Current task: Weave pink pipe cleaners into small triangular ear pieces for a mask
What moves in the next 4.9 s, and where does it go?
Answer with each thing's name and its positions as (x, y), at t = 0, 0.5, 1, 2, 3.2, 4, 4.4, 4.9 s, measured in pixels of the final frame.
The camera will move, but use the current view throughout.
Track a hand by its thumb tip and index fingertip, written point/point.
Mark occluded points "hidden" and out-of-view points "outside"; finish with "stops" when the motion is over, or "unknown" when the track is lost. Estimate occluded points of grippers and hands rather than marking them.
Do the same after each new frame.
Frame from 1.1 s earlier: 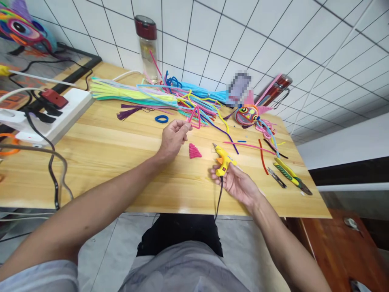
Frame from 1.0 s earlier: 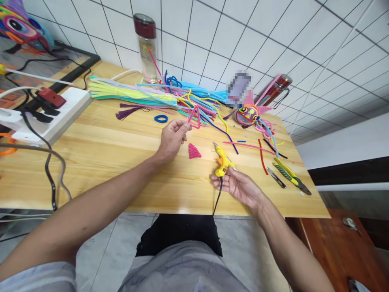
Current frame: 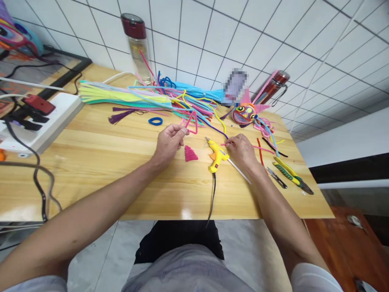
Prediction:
pink pipe cleaner triangle frame: (191, 124) (194, 126) (200, 130) (202, 133) (202, 132) (194, 130) (195, 130) (193, 126)
long pink pipe cleaner: (255, 148) (226, 127) (233, 159) (232, 159) (234, 159) (213, 146) (208, 142) (211, 140)
left hand: (188, 129)/(185, 133) (191, 131)/(188, 135) (196, 134)/(191, 138) (198, 136)/(194, 140) (203, 140)/(193, 141) (195, 134)/(187, 137) (196, 134)/(188, 138) (193, 131)/(185, 134)
right hand: (229, 144)/(225, 145) (230, 131)/(229, 131) (203, 140)/(206, 144) (204, 140)/(206, 145) (202, 142)/(206, 146) (220, 115)/(217, 115) (215, 114)/(212, 113) (215, 115)/(211, 114)

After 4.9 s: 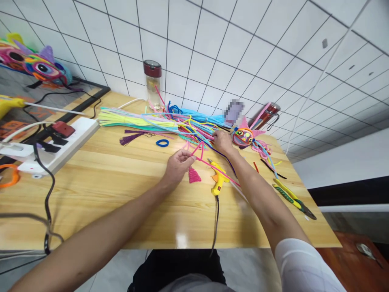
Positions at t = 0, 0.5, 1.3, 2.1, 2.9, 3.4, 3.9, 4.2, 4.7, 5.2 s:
pink pipe cleaner triangle frame: (198, 151) (203, 122) (206, 121) (203, 119) (204, 105) (205, 93) (226, 127) (222, 146) (219, 153) (220, 154)
long pink pipe cleaner: (218, 170) (221, 155) (221, 154) (216, 152) (220, 138) (224, 127) (242, 183) (239, 181) (222, 166) (221, 166)
left hand: (198, 156)/(190, 157) (204, 125)/(198, 125) (205, 124)/(199, 124) (202, 122)/(197, 122) unknown
right hand: (216, 137)/(212, 137) (212, 137)/(211, 139) (215, 140)/(213, 142) (275, 153)/(270, 156) (133, 70)/(123, 60) (240, 146)/(238, 143) (229, 147)/(231, 138) (227, 160)/(223, 157) (221, 163)/(221, 166) (222, 164)/(222, 168)

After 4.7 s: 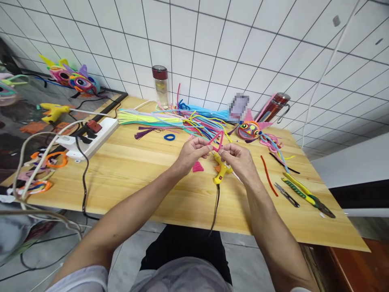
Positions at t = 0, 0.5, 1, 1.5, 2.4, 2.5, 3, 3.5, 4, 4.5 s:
left hand: (216, 148)/(207, 147) (216, 151)/(209, 148) (217, 153)/(211, 150) (215, 152)/(210, 153) (215, 152)/(211, 154) (216, 153)/(211, 155) (216, 151)/(211, 154) (215, 151)/(213, 156) (216, 151)/(212, 157) (219, 157)/(214, 157)

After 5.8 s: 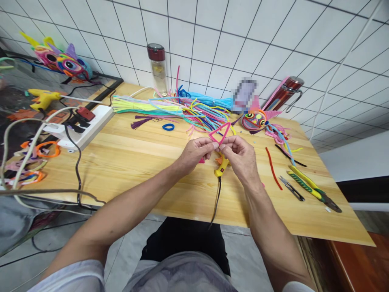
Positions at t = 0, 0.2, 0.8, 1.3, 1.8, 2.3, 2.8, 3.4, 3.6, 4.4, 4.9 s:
pink pipe cleaner triangle frame: (221, 135) (220, 134) (221, 135) (221, 136) (220, 135) (217, 137) (220, 137) (213, 136) (216, 138) (218, 147) (223, 154)
long pink pipe cleaner: hidden hidden hidden (262, 184) (263, 183) (260, 183) (240, 163) (223, 144) (242, 173) (259, 210) (302, 129)
left hand: (222, 144)/(216, 151) (222, 144)/(217, 150) (223, 145)/(217, 150) (223, 146)/(214, 151) (222, 146)/(213, 151) (221, 145)/(213, 151) (222, 146)/(214, 151) (217, 141)/(211, 148) (216, 142)/(211, 146) (221, 149)/(216, 152) (224, 147)/(215, 159)
right hand: (218, 146)/(220, 145) (217, 146)/(220, 145) (217, 147)/(221, 145) (217, 148)/(219, 147) (218, 149)/(219, 148) (219, 149)/(220, 150) (220, 147)/(222, 149) (224, 143)/(224, 140) (227, 145)/(224, 142) (222, 153)/(218, 151) (227, 146)/(227, 146)

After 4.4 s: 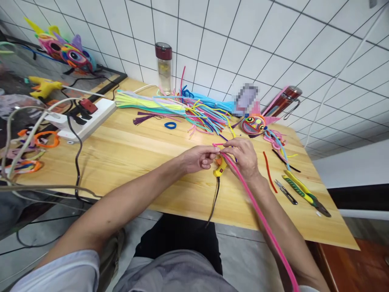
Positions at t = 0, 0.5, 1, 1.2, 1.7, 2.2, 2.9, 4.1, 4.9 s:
pink pipe cleaner triangle frame: (219, 148) (224, 155) (221, 162) (222, 162) (219, 148) (214, 144) stops
long pink pipe cleaner: (257, 209) (300, 134) (283, 116) (267, 125) (217, 91) (211, 94) (213, 103) (219, 101) (223, 105)
colorful pipe cleaner mask with pink ears and loop: (255, 124) (255, 124) (255, 124) (255, 124) (252, 124) (271, 103) outside outside outside
left hand: (222, 150)/(217, 152) (226, 148)/(216, 159) (225, 156)/(220, 158) (224, 154)/(218, 156) (218, 143)/(213, 145) (213, 138)/(208, 141) (210, 140)/(208, 143) stops
right hand: (222, 154)/(219, 152) (228, 147)/(228, 147) (221, 150)/(222, 153) (222, 150)/(220, 151) (274, 105)/(272, 109) (293, 72)/(290, 78) unknown

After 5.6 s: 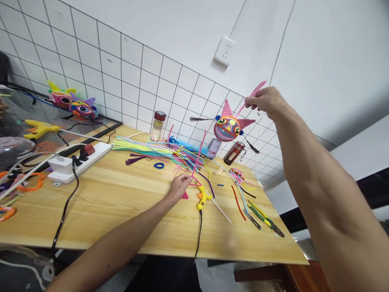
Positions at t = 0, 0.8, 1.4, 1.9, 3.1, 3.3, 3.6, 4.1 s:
pink pipe cleaner triangle frame: (194, 182) (194, 180) (194, 182) (195, 182) (205, 192) stops
long pink pipe cleaner: (200, 152) (197, 149) (198, 150) (200, 150) (212, 155) (209, 154) (207, 160) (209, 153)
colorful pipe cleaner mask with pink ears and loop: (227, 128) (222, 150) (220, 160) hidden (221, 162) stops
left hand: (193, 178)/(191, 180) (192, 176)/(190, 180) (193, 178)/(190, 181) (194, 178)/(190, 181) (202, 186)/(198, 192) stops

